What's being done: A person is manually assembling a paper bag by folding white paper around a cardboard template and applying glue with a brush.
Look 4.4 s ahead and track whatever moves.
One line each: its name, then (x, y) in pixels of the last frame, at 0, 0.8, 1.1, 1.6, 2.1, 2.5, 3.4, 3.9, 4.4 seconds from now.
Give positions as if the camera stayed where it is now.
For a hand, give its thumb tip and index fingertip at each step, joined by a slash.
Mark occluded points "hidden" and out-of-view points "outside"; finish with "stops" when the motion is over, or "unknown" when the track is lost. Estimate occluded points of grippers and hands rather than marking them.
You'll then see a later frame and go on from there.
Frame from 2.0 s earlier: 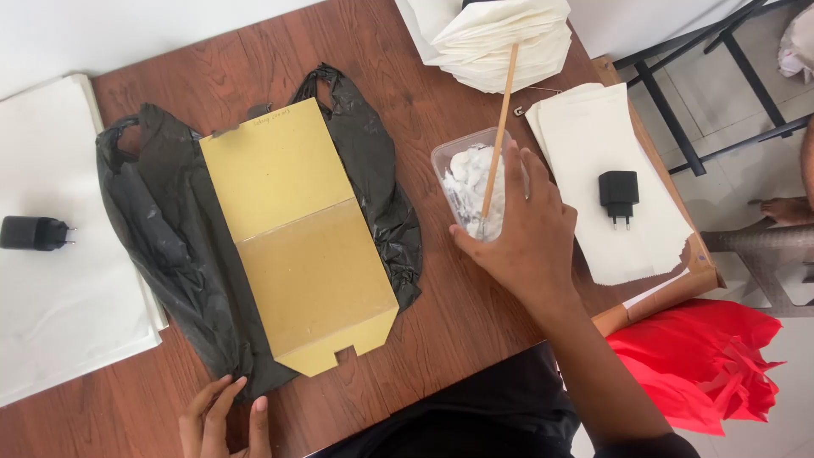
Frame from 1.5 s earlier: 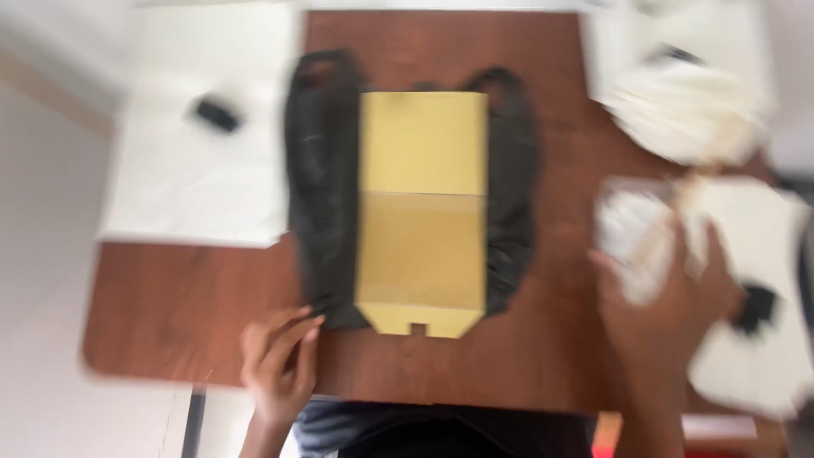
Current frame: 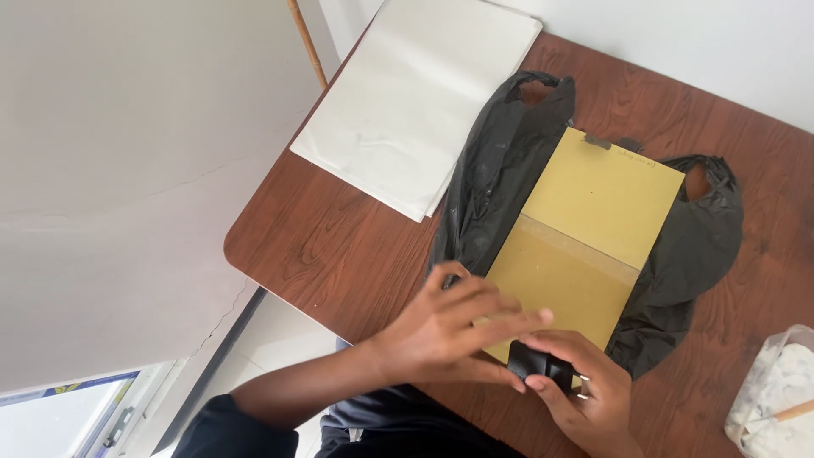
white paper sheet: (417, 102) (421, 104) (416, 103) (356, 106) (150, 235) (195, 279) outside (506, 413) (510, 439)
black plug charger: (541, 365) (574, 344) (577, 346) (583, 343) (497, 222) (398, 101) (406, 108) stops
left hand: (530, 390)/(543, 314) (369, 116)/(339, 93) (342, 95)/(330, 89) (288, 55)/(277, 55) (28, 289)/(34, 292) unknown
right hand: (531, 376)/(528, 342) (585, 326)/(565, 326) (588, 326)/(568, 327) (573, 350)/(577, 324) (476, 247)/(495, 203) (385, 122)/(401, 84) outside/(362, 366) outside/(545, 372) outside/(563, 444)

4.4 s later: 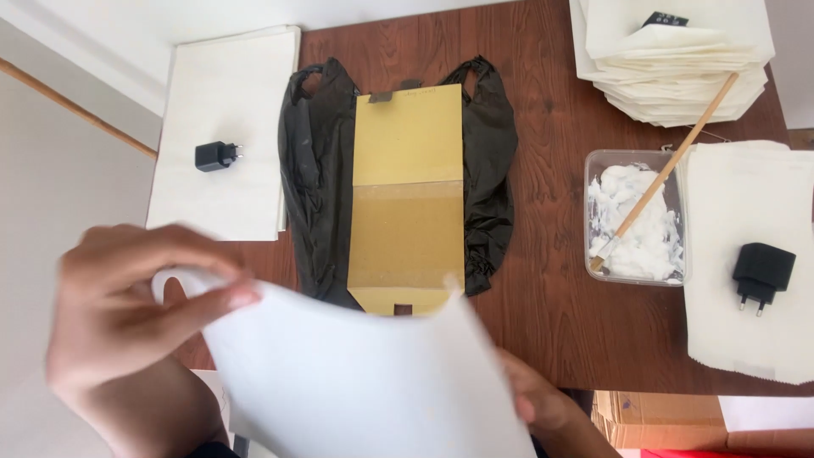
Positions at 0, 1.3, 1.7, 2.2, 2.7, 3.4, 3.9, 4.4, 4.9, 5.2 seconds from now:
yellow cardboard template: (408, 197) (417, 150) (401, 127) hidden hidden (354, 157) (425, 154) (434, 145) (438, 154) (433, 154)
white paper sheet: (369, 375) (448, 286) (505, 313) (502, 330) (409, 206) (384, 284) (384, 284) (348, 234) (348, 233) (342, 229)
left hand: (255, 296)/(246, 289) (399, 153)/(371, 136) (365, 110)/(359, 74) unknown
right hand: (520, 408)/(448, 354) (559, 303)/(571, 285) (623, 348)/(631, 295) (645, 272)/(630, 209) (513, 202)/(516, 168) (461, 184)/(463, 156) (467, 170)/(463, 152) (477, 163)/(484, 140) (475, 173)/(487, 138) (481, 168)/(480, 136)

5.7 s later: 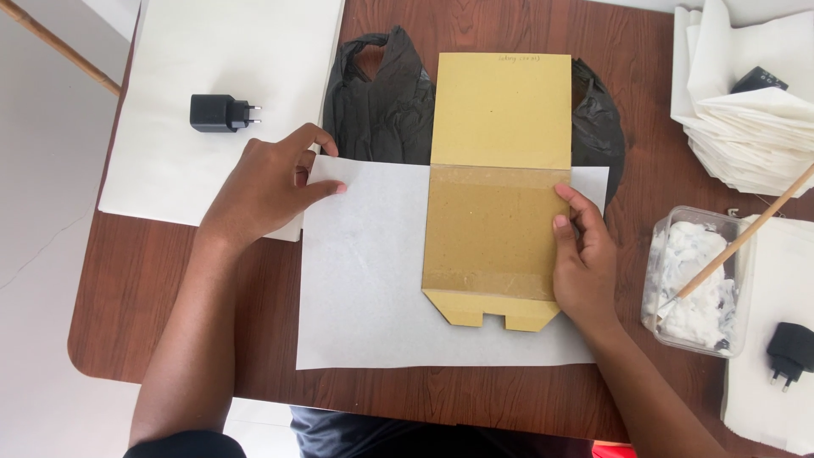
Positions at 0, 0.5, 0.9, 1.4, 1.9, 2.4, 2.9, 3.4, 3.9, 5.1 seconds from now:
yellow cardboard template: (499, 188) (499, 190) (498, 188) (496, 191) (501, 134) stops
white paper sheet: (407, 265) (409, 265) (417, 263) (412, 263) (410, 258) (411, 254) (428, 269) (490, 272) (490, 266) (488, 260)
left hand: (331, 192)/(334, 156) (334, 194)/(336, 160) (334, 181)/(342, 153) (346, 148)/(349, 131) (376, 216)/(350, 142) (344, 215)/(333, 149) (436, 221)/(434, 154) (492, 267)/(506, 229) (440, 220)/(451, 182) unknown
right hand: (568, 222)/(566, 190) (550, 222)/(552, 189) (552, 219)/(551, 194) (523, 252)/(528, 210) (522, 249)/(547, 197) (525, 246)/(548, 195) (537, 236)/(558, 209) (542, 238)/(542, 208) (548, 230)/(553, 209) (490, 360)/(477, 362)

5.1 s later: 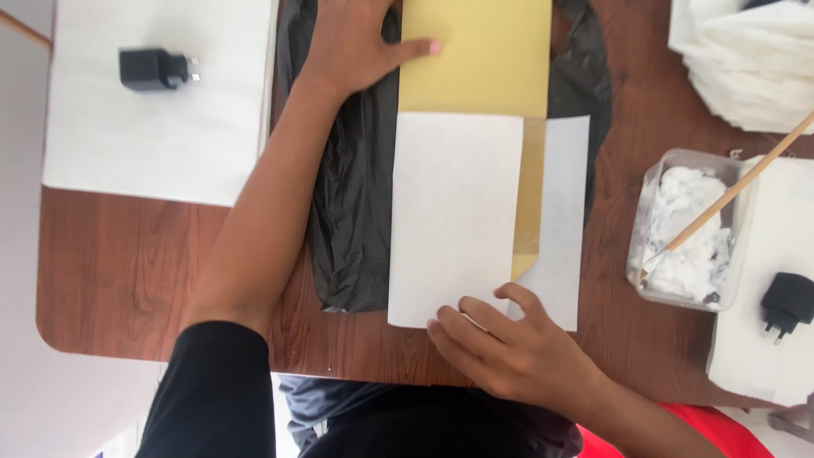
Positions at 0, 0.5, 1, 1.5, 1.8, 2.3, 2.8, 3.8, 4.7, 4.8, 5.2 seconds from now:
right hand: (453, 325)/(440, 327) (476, 313)/(465, 321) (488, 319)/(473, 319) (452, 296)/(448, 273) (456, 250)/(457, 208) (469, 228)/(472, 192) (473, 209)/(474, 173) (470, 199)/(468, 165) (501, 190)/(553, 153) (500, 193)/(551, 152) (513, 179)/(562, 136)

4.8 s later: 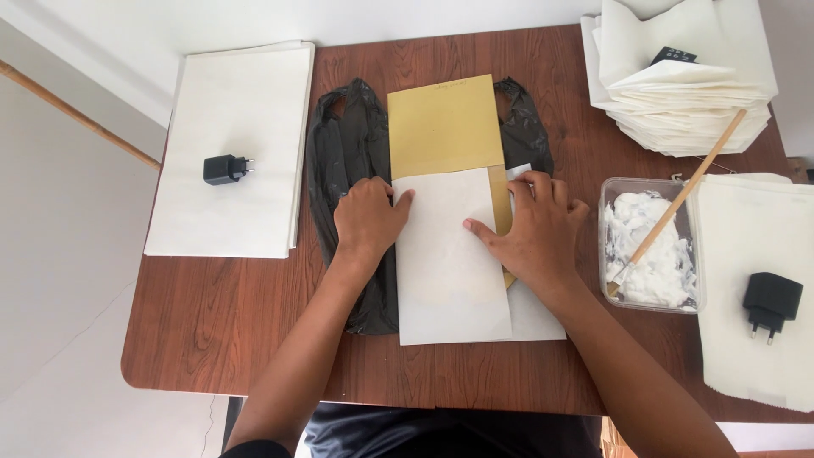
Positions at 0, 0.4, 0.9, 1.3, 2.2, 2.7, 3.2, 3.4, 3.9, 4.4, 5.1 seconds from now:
yellow cardboard template: (445, 142) (446, 136) (434, 123) (442, 135) (441, 135) (439, 138) (428, 149) (427, 150) (423, 150) (435, 150) (422, 151)
white paper sheet: (452, 257) (449, 255) (444, 250) (445, 260) (444, 261) (443, 262) (437, 269) (437, 269) (433, 267) (446, 272) (433, 268)
left hand: (408, 200)/(388, 197) (408, 200)/(387, 194) (385, 181)/(391, 181) (379, 196)/(386, 196) (387, 201)/(389, 198) (388, 200)/(388, 201) (387, 197)/(388, 203) (388, 197)/(387, 203) (384, 191)/(383, 203) (373, 209)/(388, 227) (388, 202)/(389, 222)
right hand: (471, 224)/(509, 190) (478, 211)/(512, 176) (484, 212)/(512, 171) (494, 216)/(512, 177) (501, 220)/(516, 185) (502, 219)/(515, 185) (495, 228)/(506, 192) (495, 228)/(506, 192) (489, 226)/(501, 191) (497, 222)/(506, 190) (489, 226)/(500, 193)

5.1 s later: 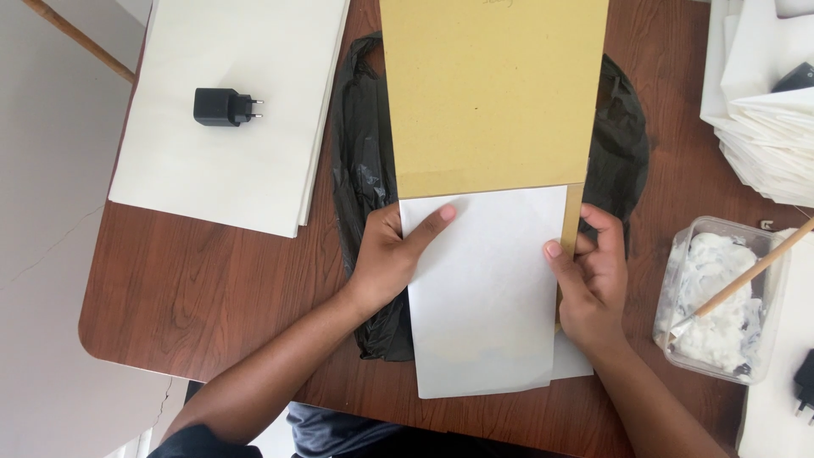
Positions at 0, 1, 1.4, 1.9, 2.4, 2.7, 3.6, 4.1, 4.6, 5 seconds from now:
yellow cardboard template: (490, 137) (468, 133) (478, 141) (479, 153) (477, 153) (478, 156) (475, 166) stops
white paper sheet: (483, 293) (471, 283) (466, 295) (469, 303) (466, 300) (470, 305) (467, 309) (467, 309) (461, 311) (461, 314)
left hand: (450, 208)/(443, 231) (445, 185)/(440, 187) (452, 191)/(445, 193) (458, 200)/(453, 196) (452, 198)/(439, 176) (455, 200)/(441, 178) (456, 213)/(434, 170) (448, 220)/(428, 162) (467, 250)/(474, 227) (475, 251)/(473, 231)
right hand: (554, 248)/(574, 210) (585, 217)/(576, 249) (586, 217)/(567, 232) (584, 218)/(570, 227) (548, 230)/(556, 224) (549, 228)/(553, 219) (549, 230)/(560, 222) (557, 226)/(557, 214) (560, 278)/(564, 247) (540, 427)/(573, 400)

